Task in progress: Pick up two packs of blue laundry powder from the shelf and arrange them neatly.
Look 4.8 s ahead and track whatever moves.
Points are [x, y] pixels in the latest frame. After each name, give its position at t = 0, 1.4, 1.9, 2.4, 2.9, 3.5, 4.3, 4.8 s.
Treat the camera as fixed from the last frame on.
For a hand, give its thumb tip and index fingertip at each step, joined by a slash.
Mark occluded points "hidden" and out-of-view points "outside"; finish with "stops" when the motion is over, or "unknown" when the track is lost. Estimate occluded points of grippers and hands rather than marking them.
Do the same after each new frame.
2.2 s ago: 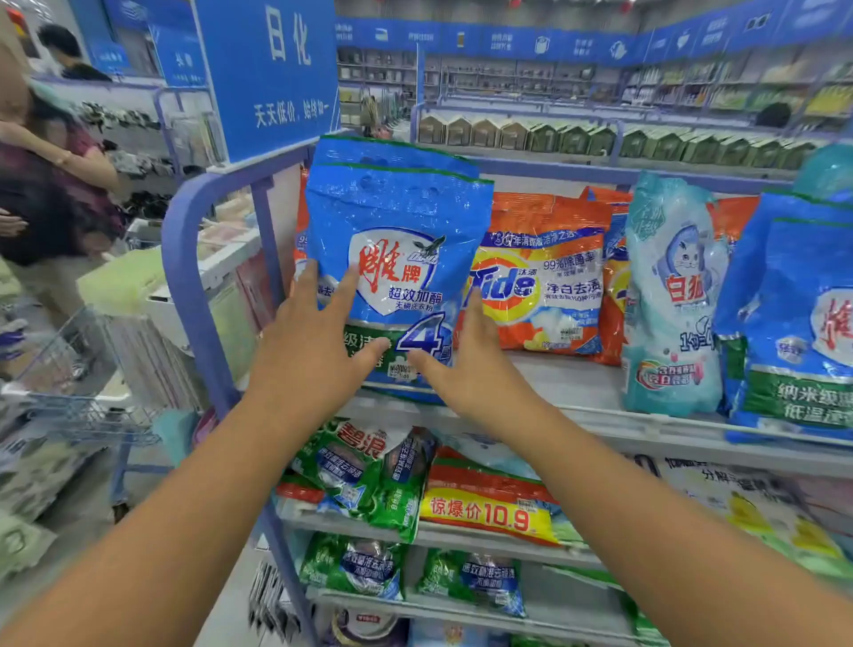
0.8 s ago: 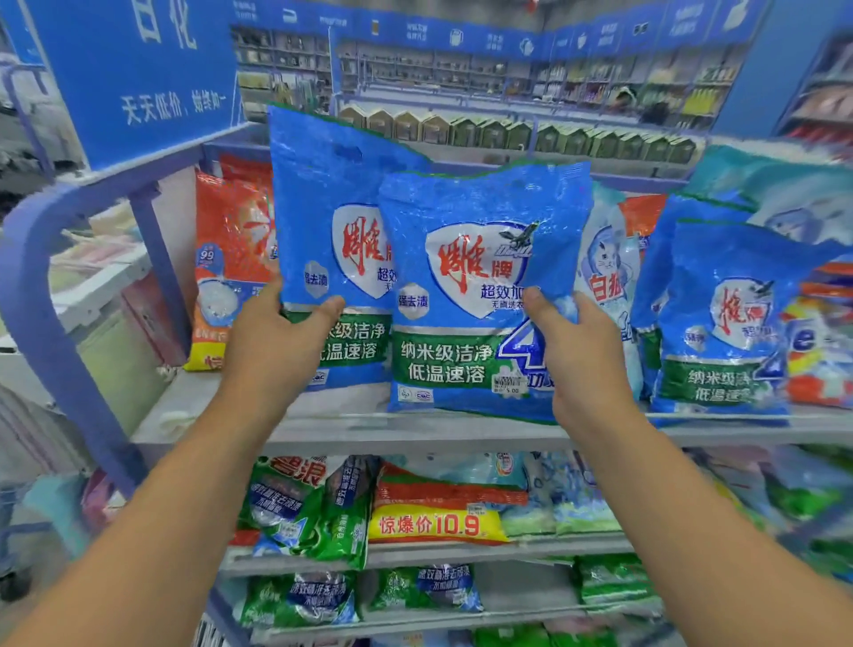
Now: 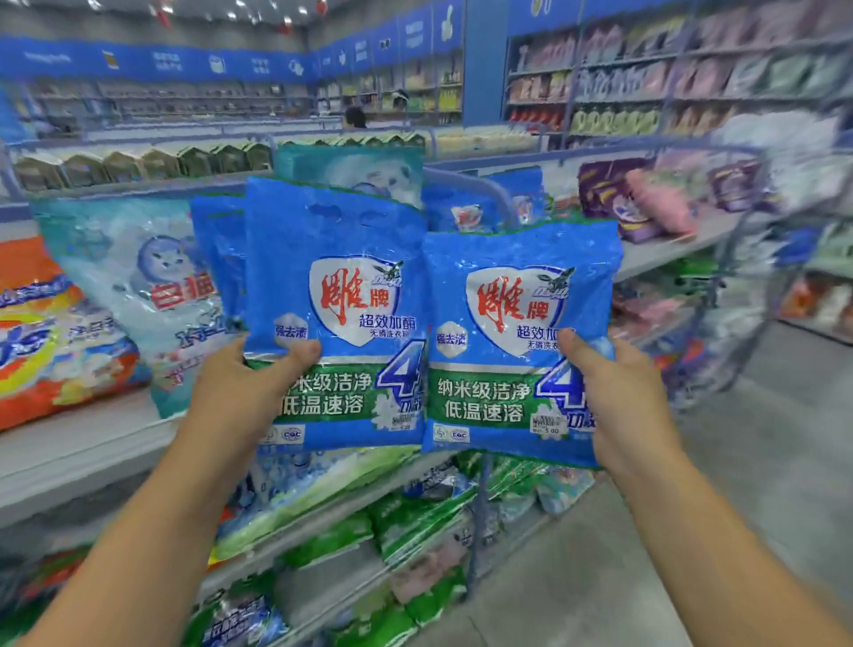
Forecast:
blue laundry powder pack: [517, 343] [649, 232] [556, 212] [549, 227] [545, 222] [538, 225] stops
blue laundry powder pack: [336, 317] [565, 231] [493, 221] [502, 226] [494, 231] [482, 238] stops
left hand: [325, 342]/[309, 344] [565, 243]/[560, 243] [496, 216]/[485, 227] [526, 234]/[496, 203] [540, 252]/[504, 214] [552, 266]/[522, 253] [490, 379]/[430, 367] [320, 428]/[244, 417]
right hand: [556, 330]/[555, 337] [672, 223]/[672, 215] [575, 202]/[575, 197] [553, 225]/[557, 194] [546, 241]/[527, 218] [567, 259]/[547, 239] [517, 360]/[473, 327] [369, 364]/[344, 326]

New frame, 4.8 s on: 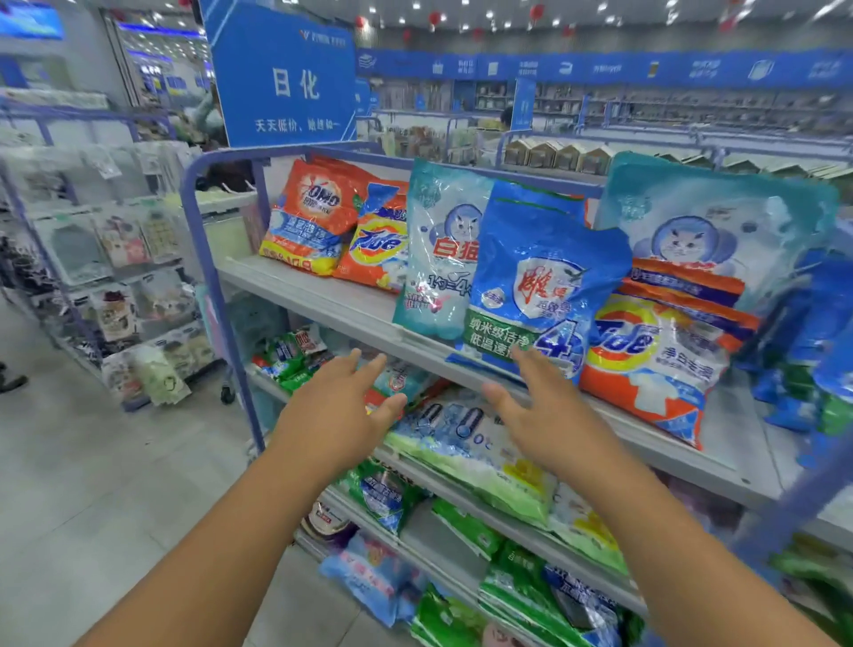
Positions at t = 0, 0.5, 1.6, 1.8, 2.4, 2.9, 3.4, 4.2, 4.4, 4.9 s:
blue laundry powder pack: [536, 296] [536, 296] [639, 291] [649, 310] [623, 307] [641, 389] outside outside outside outside
blue laundry powder pack: [536, 200] [536, 200] [516, 318] [511, 316] [500, 279] [506, 334] [809, 501] outside outside outside
left hand: [405, 391]/[383, 344] [444, 303]/[440, 276] [507, 282]/[500, 289] [499, 274]/[496, 290] [500, 219]/[501, 239] [502, 262]/[507, 272] outside outside outside outside/[841, 310]
right hand: [484, 381]/[513, 339] [533, 318]/[605, 303] [660, 296]/[708, 314] [673, 329]/[688, 331] [659, 327]/[677, 315] [715, 407]/[725, 416] outside outside outside outside

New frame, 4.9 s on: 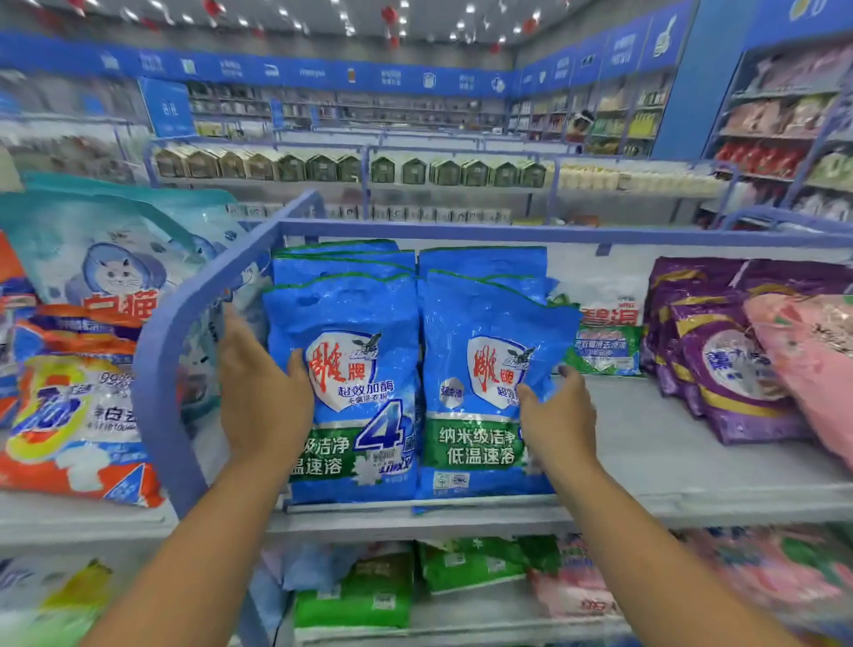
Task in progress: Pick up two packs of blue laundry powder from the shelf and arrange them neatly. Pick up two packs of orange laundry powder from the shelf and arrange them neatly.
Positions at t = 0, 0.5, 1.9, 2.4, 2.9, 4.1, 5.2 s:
small orange Tide pack: [77, 424] [77, 424] [77, 424] [77, 424] [71, 420] outside outside
small orange Tide pack: [77, 327] [77, 327] [77, 327] [77, 327] [77, 327] outside outside
left hand: [295, 349]/[240, 318] [402, 405]/[375, 349] outside outside [11, 407]/[34, 412] outside outside
right hand: [517, 383]/[549, 367] [451, 392]/[466, 349] outside [41, 440]/[140, 388] [93, 427]/[127, 401] outside outside

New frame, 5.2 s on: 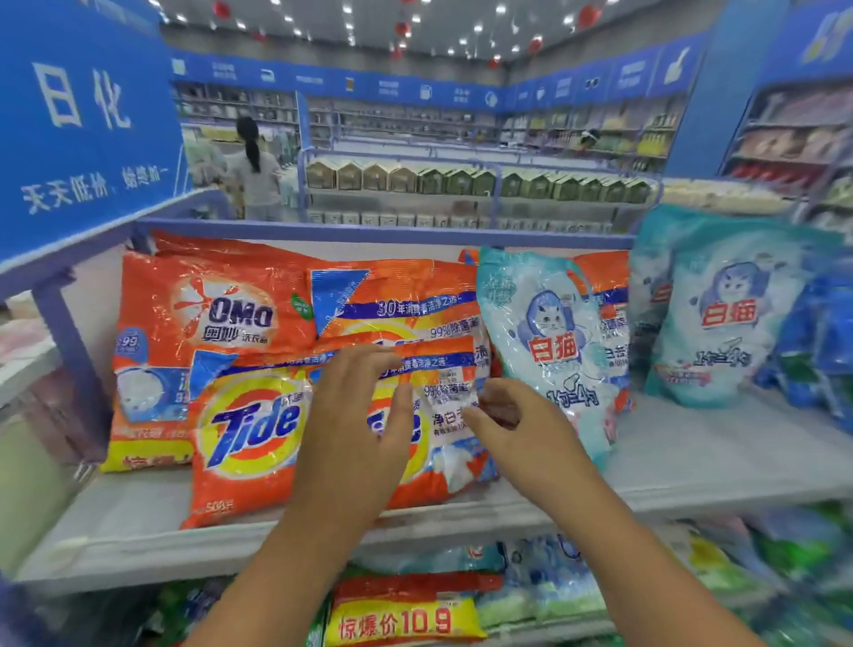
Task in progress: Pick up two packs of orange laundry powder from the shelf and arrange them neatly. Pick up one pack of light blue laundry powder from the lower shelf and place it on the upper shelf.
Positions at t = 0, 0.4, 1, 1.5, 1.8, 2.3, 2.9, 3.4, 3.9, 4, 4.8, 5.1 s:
light blue cat-logo pack: [549, 354] [548, 364] [624, 359] [711, 338] [699, 346] [709, 339] stops
light blue cat-logo pack: [433, 559] [433, 559] [433, 559] [433, 559] [433, 559] [433, 559] [433, 559] [433, 559] [401, 554] [397, 558] [401, 645] outside
left hand: [404, 385]/[402, 362] [544, 398]/[512, 364] [639, 392]/[627, 365] [719, 362]/[705, 337] [707, 370]/[675, 363] [693, 455]/[650, 419] outside/[437, 627] [429, 640]/[393, 587] [417, 566]/[401, 588] [418, 562]/[412, 585] [356, 616]/[361, 641] [342, 636]/outside
right hand: [464, 407]/[473, 381] [586, 374]/[601, 365] [685, 369]/[675, 357] [786, 335]/[791, 339] [775, 353]/[779, 360] [735, 433]/[749, 390] [571, 646]/[578, 560] [457, 602]/[463, 544] [469, 620]/[453, 592] [459, 631]/[447, 604] [418, 614]/[445, 607] outside/[431, 632]

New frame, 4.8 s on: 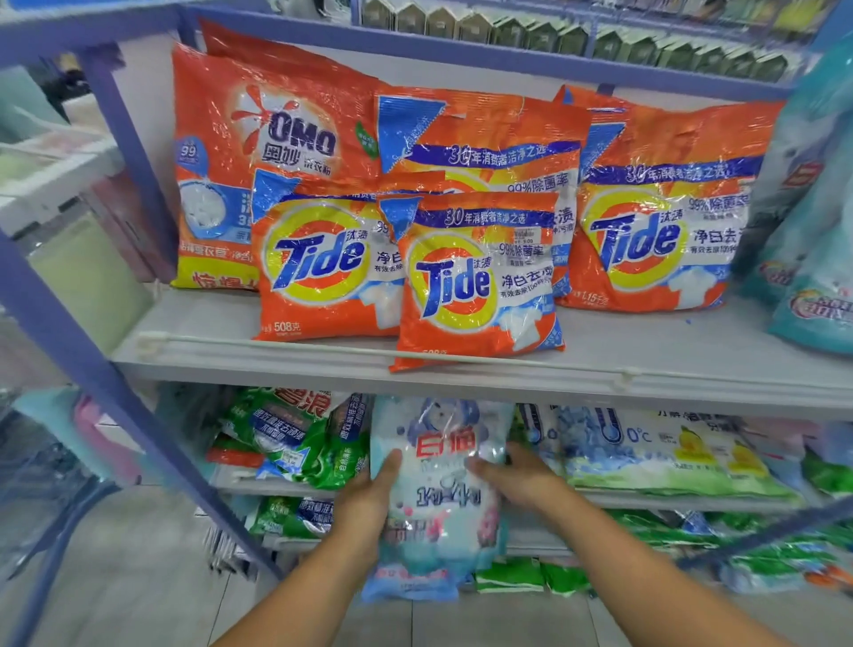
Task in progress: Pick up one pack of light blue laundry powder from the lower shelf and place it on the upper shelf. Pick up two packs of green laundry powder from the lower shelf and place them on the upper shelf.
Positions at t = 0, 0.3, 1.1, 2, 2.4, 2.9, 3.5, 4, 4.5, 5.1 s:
light blue cat-logo pack: [440, 480] [436, 503] outside outside outside outside outside outside stops
left hand: [403, 450]/[405, 471] [389, 463]/[391, 481] outside/[755, 593] outside outside outside outside [755, 476]/[713, 423] [491, 525]/[452, 469] [331, 466]/[298, 440]
right hand: [460, 458]/[482, 459] [459, 484]/[468, 476] outside/[844, 633] outside outside outside outside [808, 512]/[815, 440] [592, 561]/[590, 487] [423, 478]/[428, 430]

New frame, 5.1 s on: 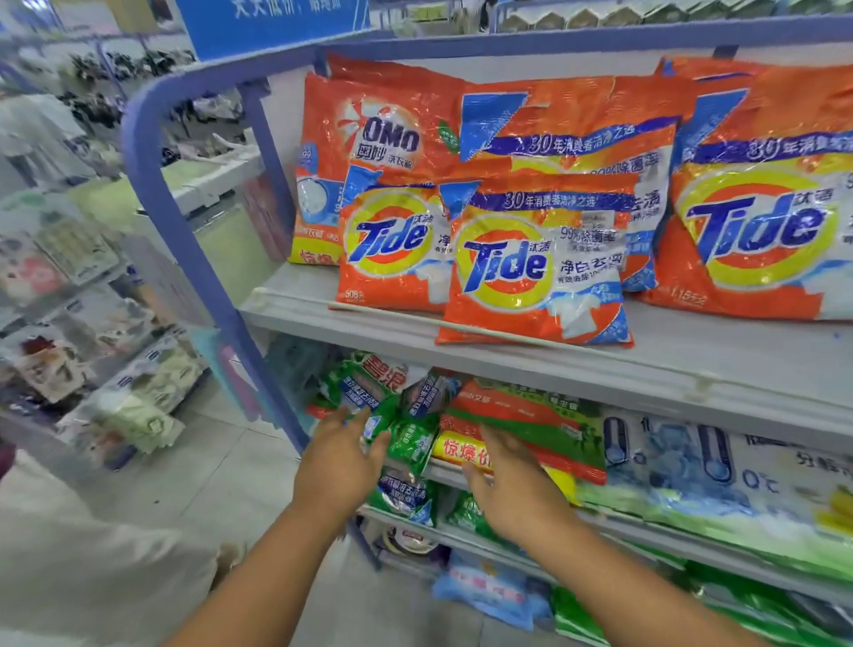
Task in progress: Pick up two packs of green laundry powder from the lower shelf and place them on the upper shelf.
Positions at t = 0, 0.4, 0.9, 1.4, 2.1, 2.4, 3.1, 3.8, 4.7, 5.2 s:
green and white Ariel pack: [363, 391] [363, 391] [370, 411] [380, 416] [328, 473] [313, 477] [477, 485] outside hidden hidden
green and white Ariel pack: [420, 416] [420, 416] [414, 422] [420, 453] [406, 418] [405, 423] [627, 527] hidden hidden hidden
left hand: [386, 429]/[365, 403] [357, 397]/[344, 378] [368, 377]/[333, 366] [374, 392]/[371, 399] [319, 481]/[318, 466] [296, 475]/[297, 458] [451, 443]/[461, 443] outside unknown
right hand: [465, 458]/[483, 417] [415, 428]/[426, 447] [399, 439]/[422, 443] [418, 391]/[436, 400] [397, 409]/[411, 374] [374, 404]/[403, 377] [617, 521]/[636, 524] unknown

